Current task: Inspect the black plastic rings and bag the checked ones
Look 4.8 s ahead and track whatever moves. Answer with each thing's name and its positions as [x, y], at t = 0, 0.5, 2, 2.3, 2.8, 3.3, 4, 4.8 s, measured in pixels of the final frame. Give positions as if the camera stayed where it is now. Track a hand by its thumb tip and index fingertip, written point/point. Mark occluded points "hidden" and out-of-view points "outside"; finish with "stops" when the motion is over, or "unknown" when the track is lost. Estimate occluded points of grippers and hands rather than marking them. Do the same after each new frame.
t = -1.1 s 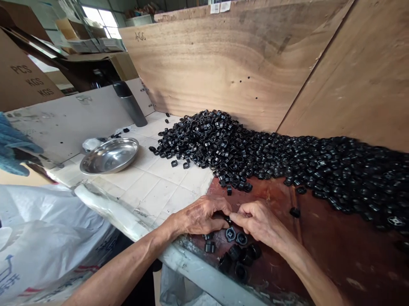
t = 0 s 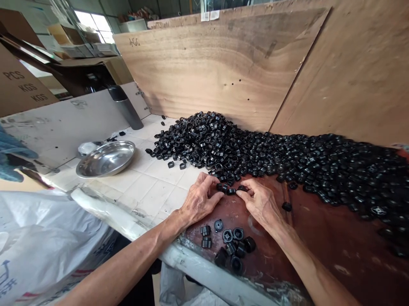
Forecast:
black plastic ring: hidden [217, 186] [224, 193] [226, 194] [223, 197] [225, 198] [222, 204] hidden
left hand: [221, 192]/[221, 184] [218, 190]/[221, 184] [226, 202]/[225, 189] [227, 198]/[227, 188] [227, 203]/[226, 195] [228, 203]/[227, 195] [222, 195]/[221, 187] [223, 195]/[222, 187]
right hand: [241, 191]/[240, 187] [259, 184]/[263, 185] [235, 195]/[237, 195] [232, 196]/[230, 191] [227, 195]/[231, 207] [230, 194]/[233, 207] [226, 201]/[229, 207] [230, 200]/[223, 191]

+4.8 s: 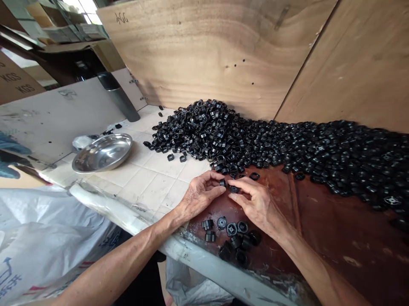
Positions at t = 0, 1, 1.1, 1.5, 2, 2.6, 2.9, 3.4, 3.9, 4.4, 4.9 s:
black plastic ring: [222, 183] [228, 186] [228, 187] [228, 189] [228, 188] [229, 191] [229, 189] [226, 187] [228, 192] [227, 218] [227, 218]
left hand: [227, 188]/[225, 180] [232, 192]/[228, 182] [233, 193]/[229, 184] [233, 194]/[229, 186] [232, 194]/[229, 186] [231, 196]/[232, 187] [232, 195]/[231, 186] [229, 192]/[227, 183] [227, 196]/[231, 188] [234, 199]/[222, 205] [235, 203]/[228, 195]
right hand: [234, 192]/[227, 183] [232, 189]/[232, 181] [231, 189]/[231, 186] [230, 191]/[231, 187] [234, 188]/[233, 179] [231, 190]/[234, 199] [233, 187]/[232, 185] [233, 185]/[239, 202] [228, 191]/[231, 198] [270, 171]/[278, 162] [272, 166]/[283, 151]

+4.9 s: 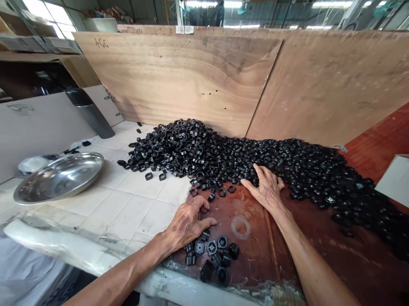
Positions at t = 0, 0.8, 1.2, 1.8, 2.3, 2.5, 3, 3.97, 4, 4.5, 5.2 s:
handful of black plastic parts: [262, 177] [245, 186] [238, 189] hidden hidden hidden hidden hidden hidden hidden hidden
black plastic ring: hidden hidden hidden [220, 212] [215, 206] [214, 208] [211, 201] stops
left hand: [214, 219]/[208, 211] [215, 210]/[207, 200] [223, 221]/[218, 215] [223, 220]/[222, 217] [214, 214]/[212, 214] [214, 214]/[210, 215] [213, 209]/[211, 195] [216, 210]/[212, 200] [216, 210]/[213, 200] [214, 207]/[210, 197] [215, 209]/[213, 199]
right hand: [245, 179]/[253, 165] [241, 184]/[238, 181] [239, 212]/[237, 208] [231, 217]/[227, 213] [223, 219]/[222, 215] [222, 217]/[223, 217] [216, 205]/[216, 201] [217, 203]/[218, 210] [218, 202]/[220, 213] [214, 205]/[221, 215] [214, 203]/[217, 205]

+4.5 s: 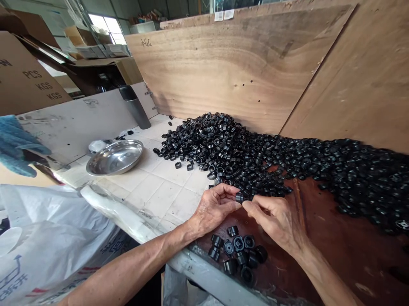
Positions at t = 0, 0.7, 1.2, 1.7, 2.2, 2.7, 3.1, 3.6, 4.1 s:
black plastic ring: [240, 197] [242, 200] [226, 235] stops
left hand: [245, 204]/[239, 193] [244, 206]/[241, 196] [243, 210]/[231, 214] [226, 200]/[224, 195] [237, 204]/[239, 203] [234, 202]/[235, 203] [239, 203]/[239, 195] [245, 207]/[238, 194] [244, 204]/[242, 193]
right hand: [244, 202]/[250, 213] [244, 200]/[246, 203] [264, 211]/[265, 209] [245, 206]/[243, 206] [252, 202]/[252, 201] [246, 200]/[245, 196] [248, 201]/[247, 197] [246, 201]/[245, 197] [246, 196]/[243, 202]

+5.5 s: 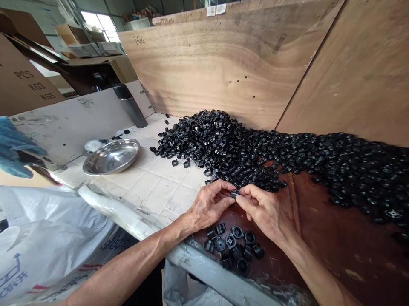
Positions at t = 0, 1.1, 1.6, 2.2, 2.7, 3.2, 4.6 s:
black plastic ring: [235, 194] [232, 220] [232, 220] [232, 220] [232, 220] [232, 220] hidden
black plastic ring: hidden [234, 193] [234, 194] [236, 195] [233, 191] [236, 199] [229, 229]
right hand: [237, 195]/[239, 203] [242, 196]/[238, 189] [239, 192]/[239, 195] [241, 191]/[241, 201] [236, 198]/[244, 209] [238, 195]/[241, 203] [240, 193]/[238, 186]

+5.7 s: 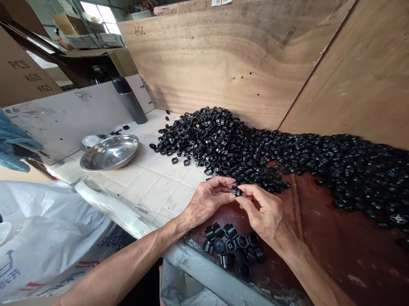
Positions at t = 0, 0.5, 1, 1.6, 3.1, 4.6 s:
black plastic ring: [236, 190] [236, 189] [236, 189] [238, 194] [239, 224] [229, 231]
left hand: [237, 196]/[236, 185] [240, 196]/[237, 185] [237, 196]/[233, 185] [238, 200]/[236, 190] [242, 222]/[231, 221] [227, 197]/[229, 189]
right hand: [239, 197]/[237, 192] [240, 194]/[236, 189] [240, 194]/[241, 203] [243, 187]/[243, 205] [253, 194]/[263, 206] [238, 202]/[239, 203]

